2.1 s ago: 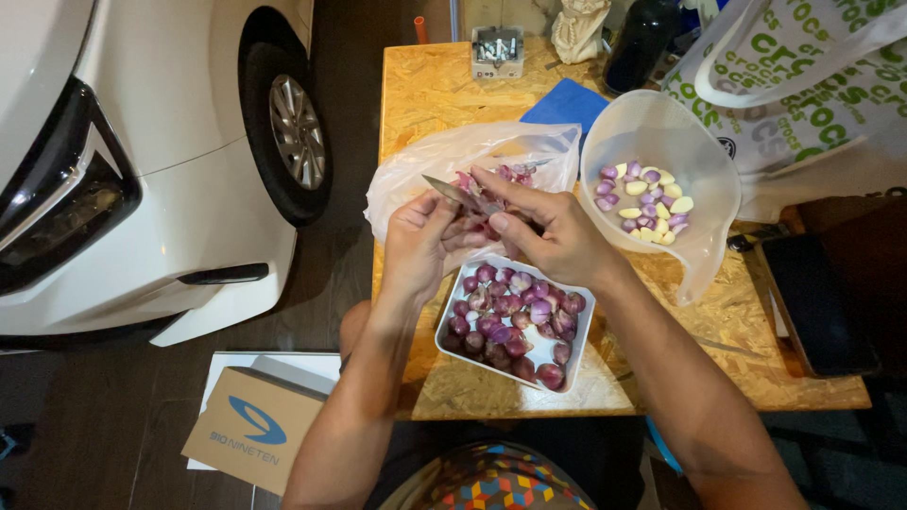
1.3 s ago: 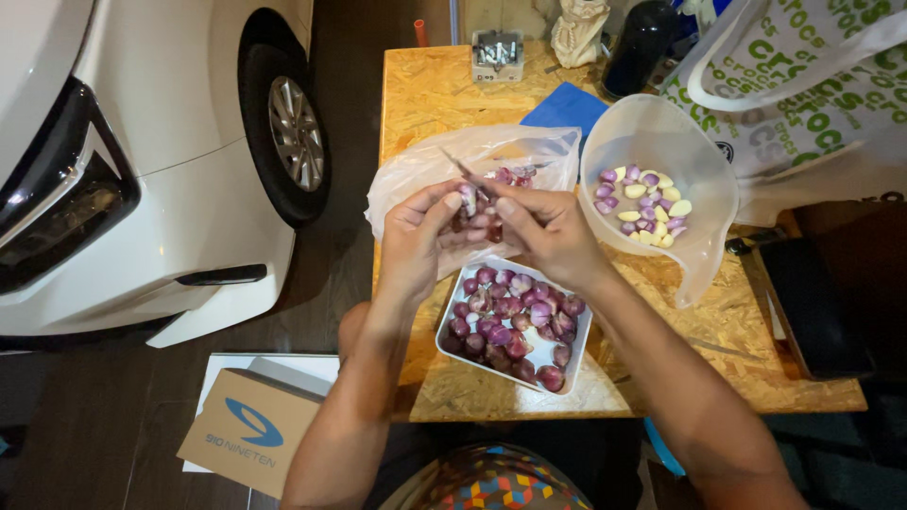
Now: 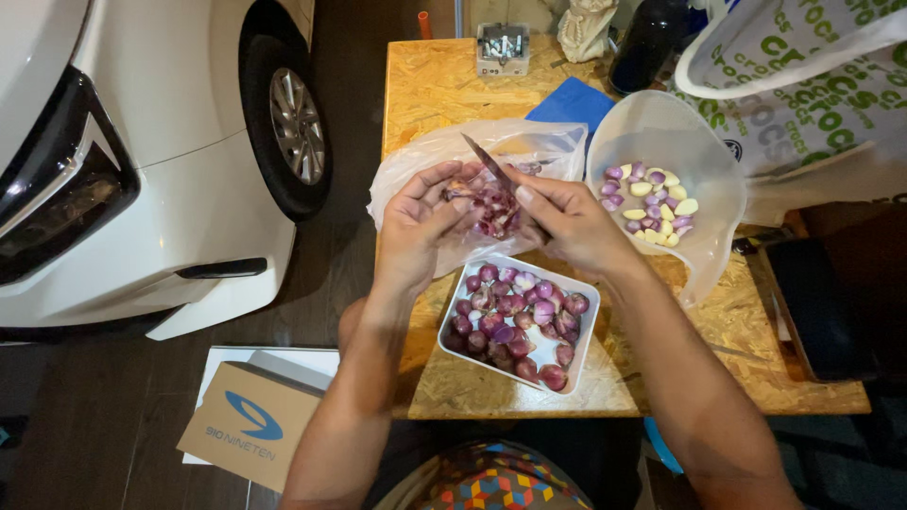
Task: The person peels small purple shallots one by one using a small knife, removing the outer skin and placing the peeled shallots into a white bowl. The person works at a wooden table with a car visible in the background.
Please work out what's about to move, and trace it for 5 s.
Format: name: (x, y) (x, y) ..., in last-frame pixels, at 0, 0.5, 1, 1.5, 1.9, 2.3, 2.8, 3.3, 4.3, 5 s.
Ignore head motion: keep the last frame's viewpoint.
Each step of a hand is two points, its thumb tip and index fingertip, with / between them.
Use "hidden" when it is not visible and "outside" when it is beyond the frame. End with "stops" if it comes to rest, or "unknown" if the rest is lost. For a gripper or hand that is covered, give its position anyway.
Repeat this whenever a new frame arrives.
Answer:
small knife: (499, 173) (493, 195) (482, 181) (484, 179) (509, 164) (506, 165) (504, 157) (510, 153) (462, 202) (463, 181)
left hand: (463, 202)/(458, 166) (467, 200)/(461, 175) (465, 203)/(466, 179) (469, 210)/(477, 177) (451, 205)/(464, 175) (470, 215)/(464, 180) (478, 216)/(468, 173) (471, 213)/(477, 183) (444, 196)/(456, 162) (450, 196)/(458, 163)
right hand: (518, 190)/(494, 166) (504, 215)/(480, 175) (508, 200)/(478, 194) (511, 197)/(484, 187) (532, 185)/(505, 176) (518, 193)/(517, 185) (512, 183)/(518, 181) (497, 189)/(489, 179) (494, 227)/(478, 176) (502, 217)/(483, 183)

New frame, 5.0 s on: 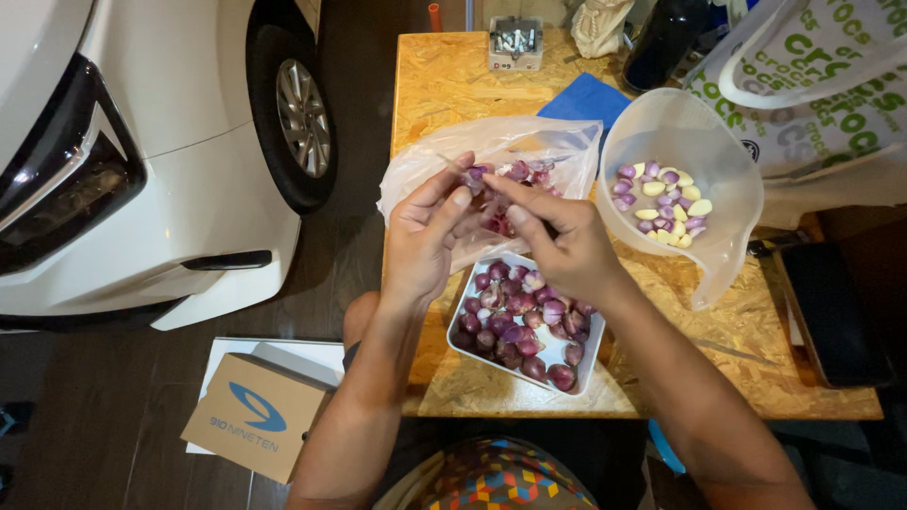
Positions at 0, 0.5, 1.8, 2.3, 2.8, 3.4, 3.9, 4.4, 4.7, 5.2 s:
small knife: (475, 180) (507, 166) (474, 199) (470, 202) (466, 189) (493, 185) (517, 161) (518, 158) (498, 180) (506, 169)
small purple shallot: (475, 178) (479, 186) (472, 183) (474, 186) (475, 201) (478, 205) (474, 204) (479, 202) (481, 205) (486, 199)
left hand: (461, 195)/(469, 162) (462, 200)/(476, 167) (453, 202)/(473, 170) (458, 198)/(479, 181) (462, 197)/(480, 172) (463, 204)/(481, 186) (463, 207)/(481, 185) (472, 210)/(479, 189) (478, 213)/(476, 182) (484, 205)/(487, 183)
right hand: (514, 217)/(495, 183) (537, 192)/(511, 166) (500, 222)/(485, 171) (503, 225)/(486, 174) (505, 220)/(485, 178) (528, 206)/(501, 211) (546, 186)/(521, 174) (518, 186)/(518, 173) (491, 209)/(483, 190) (499, 197)/(494, 187)

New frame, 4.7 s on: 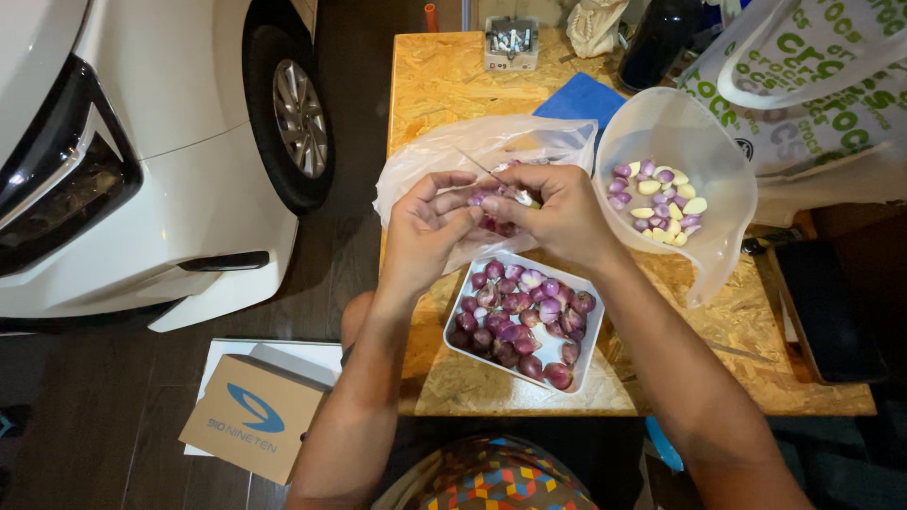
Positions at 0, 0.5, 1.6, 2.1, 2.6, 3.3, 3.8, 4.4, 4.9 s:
small knife: (496, 177) (504, 166) (534, 138) (536, 134) (535, 144) (545, 134) (538, 149) (522, 178) (560, 134)
small purple shallot: (479, 203) (484, 196) (477, 193) (470, 213) (463, 215) (450, 212) (445, 213) (451, 216) hidden
left hand: (476, 210)/(474, 179) (482, 202)/(485, 181) (459, 189)/(480, 171) (463, 192)/(483, 202) (489, 207)/(501, 201) (477, 196)/(488, 184) (475, 195)/(482, 174) (487, 205)/(490, 170) (469, 196)/(489, 179)
right hand: (489, 206)/(481, 188) (496, 194)/(492, 184) (525, 181)/(520, 178) (527, 186)/(516, 175) (519, 201)/(511, 193) (520, 176)/(518, 165) (518, 180)/(514, 155) (504, 195)/(502, 183) (527, 174)/(526, 171)

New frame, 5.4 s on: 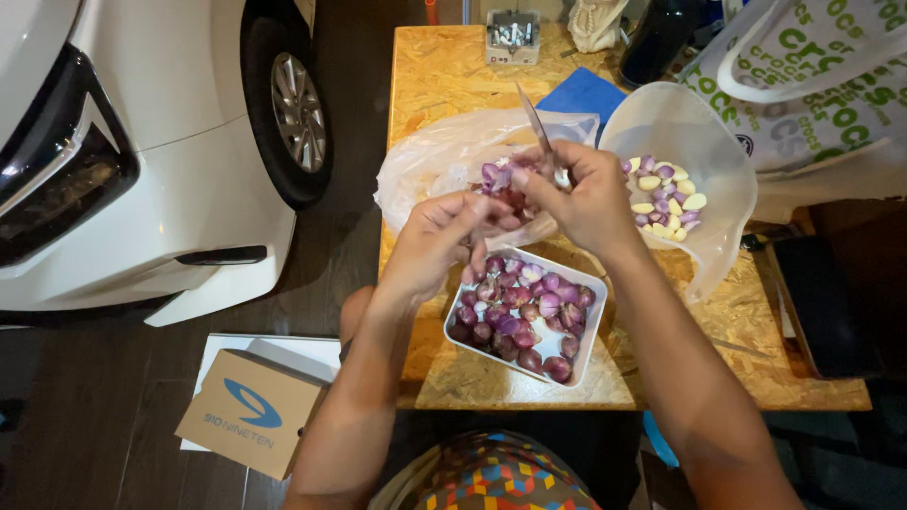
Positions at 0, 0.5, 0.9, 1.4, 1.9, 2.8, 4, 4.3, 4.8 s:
small knife: (541, 136) (478, 203) (492, 212) (530, 204) (554, 190) (578, 191) (526, 183) (525, 181) (543, 158)
left hand: (478, 201)/(506, 212) (448, 192)/(492, 166) (482, 213)/(491, 185) (483, 208)/(492, 191) (491, 214)/(494, 190) (487, 207)/(488, 169) (531, 332)/(523, 320) (529, 359)/(513, 323) (524, 289)/(523, 281)
right hand: (520, 176)/(520, 162) (486, 229)/(482, 189) (496, 221)/(496, 186) (499, 209)/(491, 181) (510, 211)/(505, 191) (523, 202)/(530, 178) (521, 227)/(507, 214) (521, 221)/(508, 210) (531, 213)/(517, 204)

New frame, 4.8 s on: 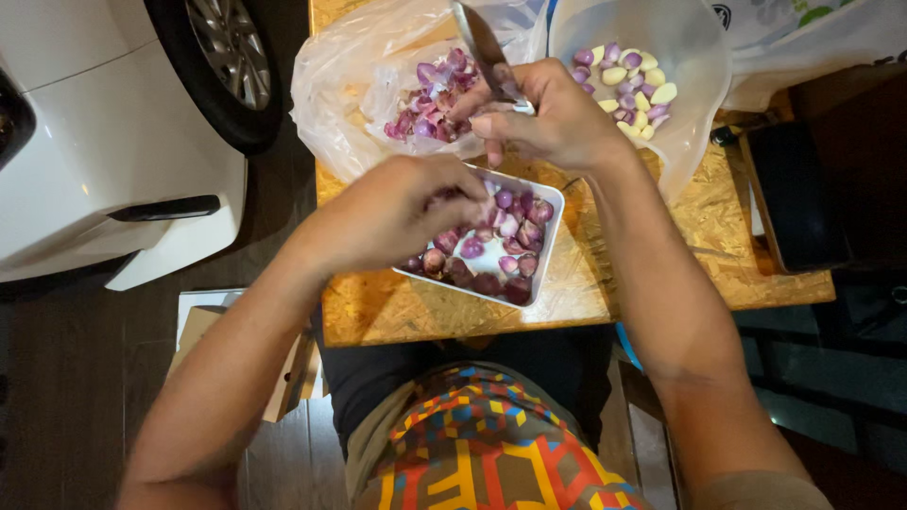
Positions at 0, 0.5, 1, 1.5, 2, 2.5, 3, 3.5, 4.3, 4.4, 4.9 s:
small knife: (488, 54) (468, 107) (454, 50) (455, 51) (401, 99) (408, 107) (410, 68) (425, 73) (464, 57) (467, 64) (409, 77)
small purple shallot: (483, 211) (425, 133) (397, 128) (422, 119) (422, 107) (420, 102) (423, 95) (415, 93) (422, 91) (423, 89) (419, 79)
left hand: (474, 216)/(476, 209) (416, 130)/(426, 134) (376, 108)/(405, 113) (419, 122)/(432, 108) (402, 109)/(416, 105) (404, 113)/(416, 109) (411, 99)/(429, 97) (398, 84)/(416, 91) (421, 107)/(421, 83) (422, 104)/(425, 80) (414, 99)/(418, 89)
right hand: (479, 127)/(463, 117) (435, 141)/(430, 117) (438, 98)/(424, 73) (433, 101)/(427, 89) (447, 122)/(419, 64) (447, 125)/(416, 78) (444, 91)/(420, 70) (465, 89)/(436, 88) (469, 101)/(455, 84) (457, 96)/(449, 77) (449, 107)/(423, 69)

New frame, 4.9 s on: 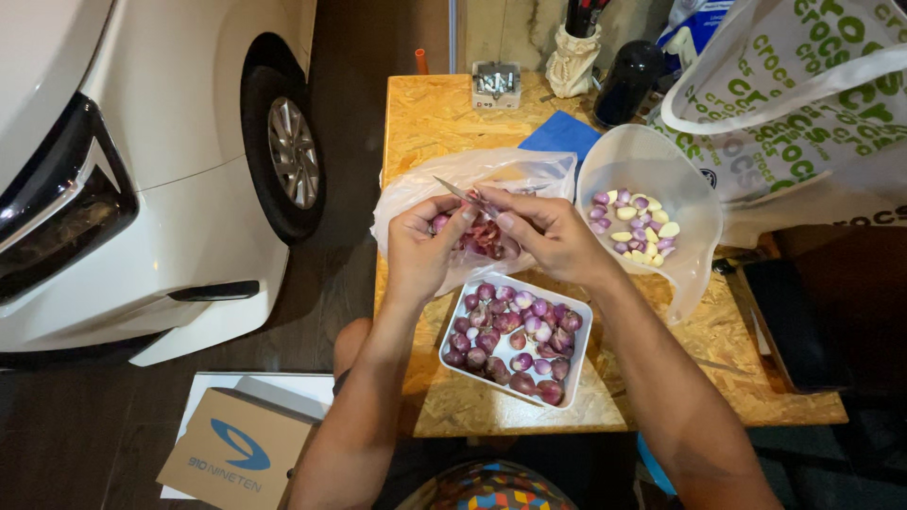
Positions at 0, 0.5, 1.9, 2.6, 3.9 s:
small knife: (469, 198) (483, 197) (501, 186) (466, 211) (465, 204)
left hand: (469, 213)/(471, 205) (471, 207)/(474, 192) (452, 205)/(466, 184) (446, 205)/(467, 204) (453, 205)/(466, 197)
right hand: (499, 222)/(480, 193) (495, 208)/(484, 184) (532, 200)/(516, 228) (495, 231)/(477, 190) (492, 226)/(478, 187)

